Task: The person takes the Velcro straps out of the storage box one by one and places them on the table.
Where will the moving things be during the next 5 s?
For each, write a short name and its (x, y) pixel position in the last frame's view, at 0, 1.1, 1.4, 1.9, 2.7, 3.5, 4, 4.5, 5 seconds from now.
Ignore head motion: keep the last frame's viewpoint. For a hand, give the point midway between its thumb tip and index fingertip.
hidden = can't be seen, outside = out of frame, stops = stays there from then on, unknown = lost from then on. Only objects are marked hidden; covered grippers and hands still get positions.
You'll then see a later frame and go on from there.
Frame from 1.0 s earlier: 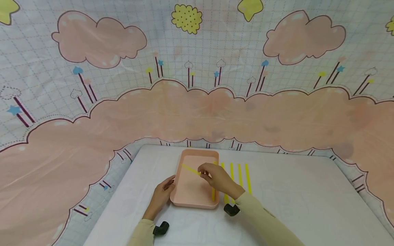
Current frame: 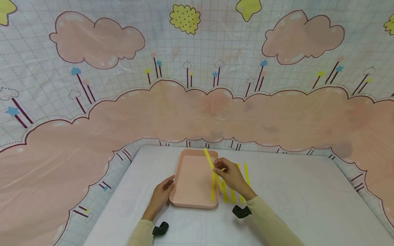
yellow Velcro strap: (214, 169) (234, 174) (240, 176) (249, 177) (258, 181) (258, 181) (258, 182) (258, 184) (258, 185)
right hand: (209, 167) (230, 169) (237, 171) (245, 171) (253, 174) stops

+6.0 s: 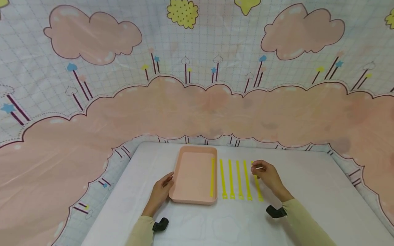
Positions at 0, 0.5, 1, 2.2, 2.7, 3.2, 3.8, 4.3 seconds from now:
right hand: (248, 167) (240, 167) (229, 169) (211, 170) (204, 174) (200, 180) stops

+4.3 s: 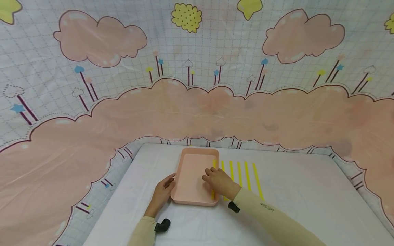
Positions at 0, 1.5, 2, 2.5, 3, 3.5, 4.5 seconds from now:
yellow Velcro strap: (214, 180) (207, 181) (207, 181) (204, 182) (202, 179) (201, 174) (207, 173)
right hand: (204, 181) (201, 180) (199, 181) (200, 180) (195, 176) (196, 170) (204, 165)

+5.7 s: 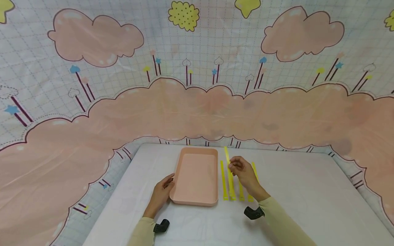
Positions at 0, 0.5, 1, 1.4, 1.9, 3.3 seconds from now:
yellow Velcro strap: (230, 172) (239, 172) (249, 174) (258, 175) (268, 178) hidden
right hand: (225, 163) (234, 165) (245, 165) (254, 166) (264, 167) unknown

